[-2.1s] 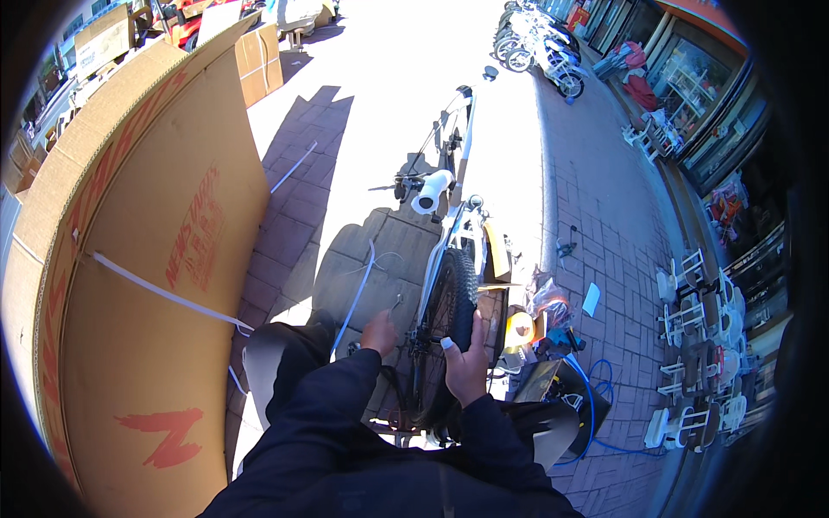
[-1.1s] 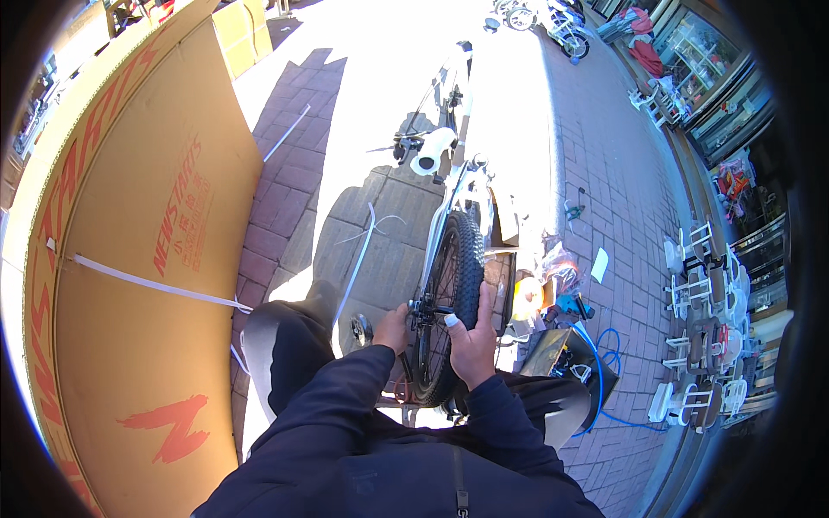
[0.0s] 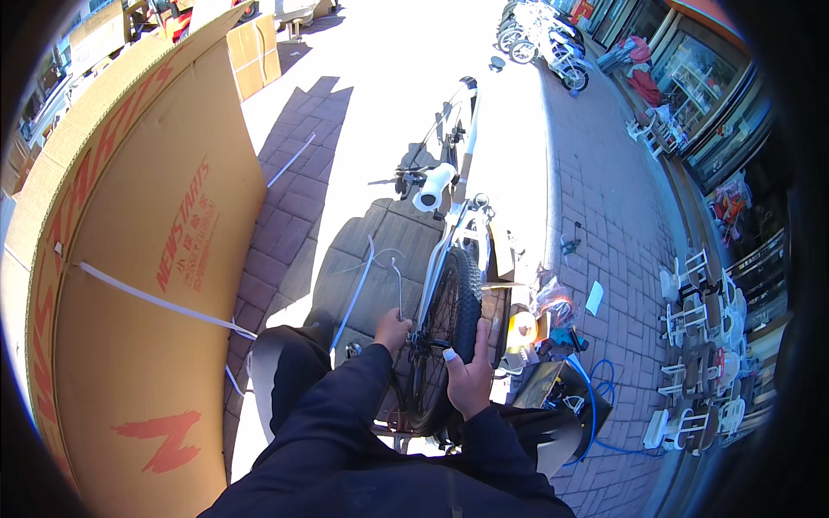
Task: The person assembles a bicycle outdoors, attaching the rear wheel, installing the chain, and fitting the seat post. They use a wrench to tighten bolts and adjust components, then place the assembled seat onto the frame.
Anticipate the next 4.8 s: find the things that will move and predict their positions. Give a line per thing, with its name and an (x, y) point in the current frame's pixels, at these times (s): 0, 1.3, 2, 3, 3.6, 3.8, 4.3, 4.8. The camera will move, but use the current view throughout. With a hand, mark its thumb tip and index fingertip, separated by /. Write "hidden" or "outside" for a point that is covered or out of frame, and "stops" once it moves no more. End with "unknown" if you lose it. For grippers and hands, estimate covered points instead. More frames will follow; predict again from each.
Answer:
silver combination wrench: (399, 289) (392, 310) stops
left hand: (409, 316)/(407, 320) (406, 328)/(403, 339) (403, 331)/(409, 348) (398, 328)/(390, 341) (397, 332)/(393, 349) (401, 328)/(394, 345) stops
right hand: (448, 350)/(483, 321) (446, 352)/(482, 323) (446, 352)/(484, 321) (435, 368)/(476, 316) stops

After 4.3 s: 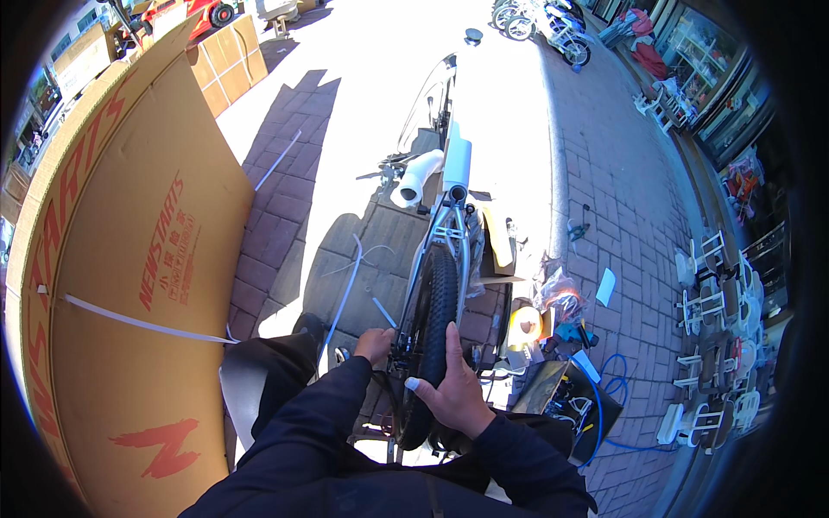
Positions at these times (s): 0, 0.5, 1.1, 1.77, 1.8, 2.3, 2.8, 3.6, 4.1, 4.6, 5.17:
training wheel with black bracket: (342, 355) (342, 355) hidden hidden hidden (351, 371) (344, 361) (336, 330) (345, 336) (355, 356) (359, 357)
left hand: (392, 330)/(385, 344) (391, 331)/(389, 343) (392, 332)/(392, 342) (381, 335)/(382, 339) (378, 336)/(379, 341) (378, 374)/(374, 388) (362, 357)/(361, 369) (344, 328)/(349, 326) (348, 328)/(354, 326) (364, 347)/(369, 342) (368, 340)/(376, 361)
right hand: (411, 384)/(457, 326) (410, 385)/(457, 325) (410, 384)/(458, 322) (417, 385)/(464, 321) (417, 385)/(464, 321) (418, 399)/(468, 333) (421, 404)/(473, 337) (419, 397)/(472, 330) (422, 395)/(471, 331) (421, 402)/(473, 335) (420, 409)/(476, 338)

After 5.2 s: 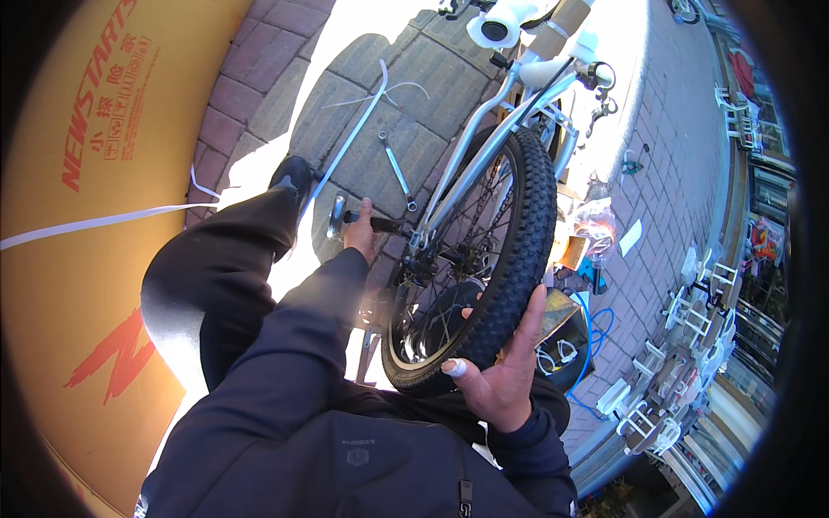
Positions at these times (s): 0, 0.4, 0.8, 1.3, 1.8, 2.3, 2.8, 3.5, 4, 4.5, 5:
white bicycle with black tire: (544, 107) (545, 107) (545, 108) (566, 111) stops
training wheel with black bracket: (351, 219) (354, 207) (359, 208) (362, 202) hidden hidden hidden (349, 196) stops
left hand: (367, 198)/(370, 227) (380, 198)/(377, 216) (383, 200)/(385, 223) (376, 205)/(383, 207) (383, 202)/(381, 197) (385, 209)/(383, 205) (392, 206)/(392, 211) (386, 202)/(388, 210) (392, 201)/(385, 216) (393, 206)/(397, 204) (387, 196)/(385, 207)
right hand: (441, 370)/(540, 287) (438, 377)/(537, 289) (440, 373)/(538, 289) (438, 337)/(526, 262) (435, 314)/(521, 248) (435, 314)/(521, 247) (433, 323)/(519, 249) stops

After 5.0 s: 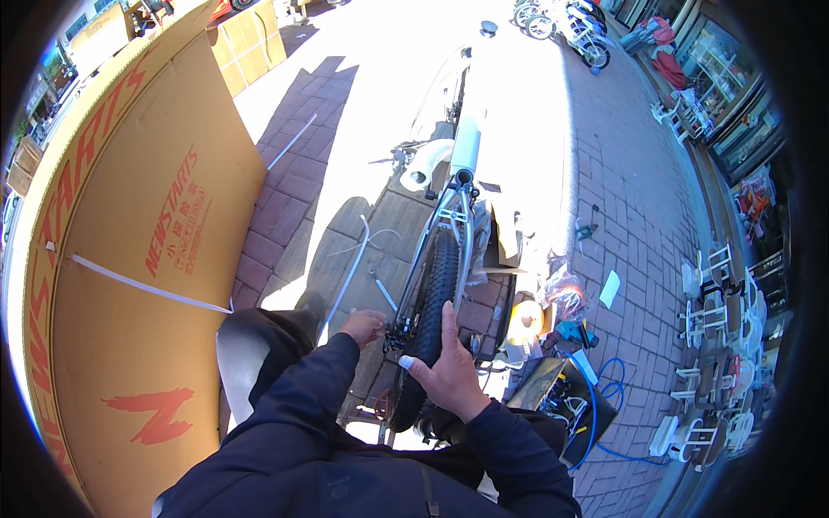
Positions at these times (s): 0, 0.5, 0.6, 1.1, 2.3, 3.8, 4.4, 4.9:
left hand: (381, 313)/(381, 321) (383, 321)/(387, 321) (385, 322)/(389, 322) (384, 314)/(385, 317) (388, 317)/(387, 329) (440, 313)/(428, 313) (437, 312)/(437, 317) (444, 315)/(440, 318)
right hand: (403, 363)/(453, 304) (403, 363)/(453, 305) (403, 363)/(454, 305) (403, 363)/(453, 305) (403, 363)/(453, 304) (455, 332)/(467, 304) (445, 327)/(442, 335) (449, 330)/(448, 333)

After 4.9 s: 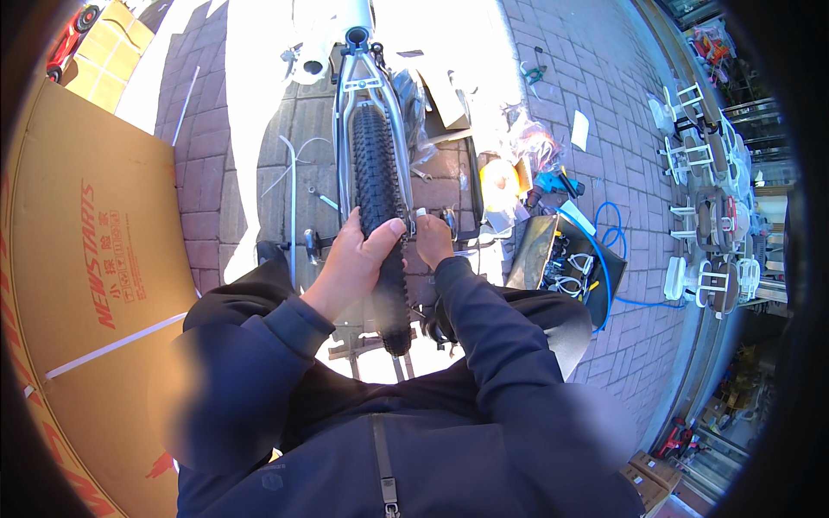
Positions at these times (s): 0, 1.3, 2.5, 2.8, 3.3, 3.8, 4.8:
left hand: (396, 216)/(396, 218) (404, 220)/(395, 217) (424, 221)/(408, 214) (427, 218)/(410, 211) (427, 218)/(410, 212) (428, 219)/(410, 212) (393, 206)/(400, 226)
right hand: (418, 220)/(419, 223) (417, 214)/(412, 217) (427, 213)/(426, 231) (428, 212)/(426, 231) (433, 213)/(430, 231) (431, 218)/(426, 231) (383, 276)/(398, 201)

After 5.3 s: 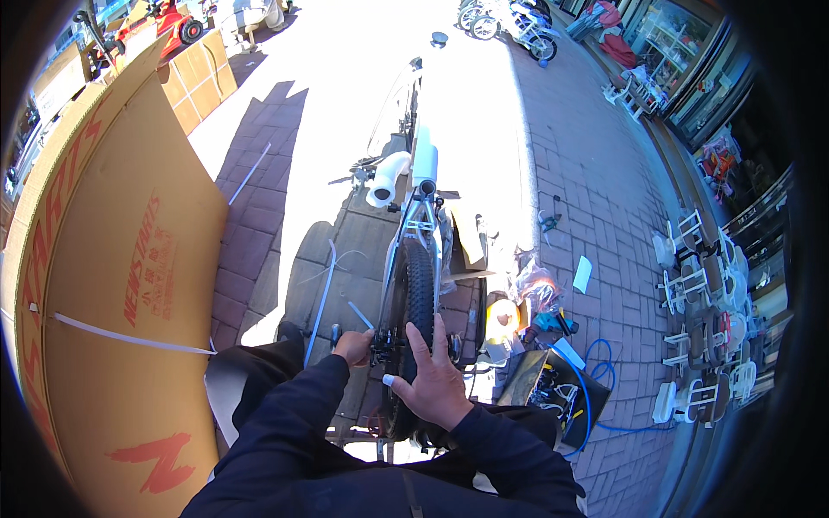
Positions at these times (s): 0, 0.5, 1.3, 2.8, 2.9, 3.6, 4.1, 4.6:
white bicycle with black tire: (417, 218) (419, 216) (419, 219) (418, 219) (420, 218) (401, 232) stops
black fender in clear plastic bag: (447, 246) (447, 246) (447, 246) (440, 249) (439, 250) (557, 298) (410, 368) (423, 379)
left hand: (370, 328)/(369, 346) (370, 330)/(372, 343) (373, 335)/(373, 345) (416, 323)/(401, 285) (418, 329)/(403, 286) (434, 275)/(440, 259) (404, 316)/(416, 306) (416, 313)/(450, 337)
right hand: (392, 381)/(415, 324) (393, 382)/(416, 325) (394, 384)/(417, 326) (435, 293)/(435, 303) (427, 291)/(431, 297) (598, 396)/(593, 394) (464, 418)/(468, 376) (448, 294)/(439, 290)

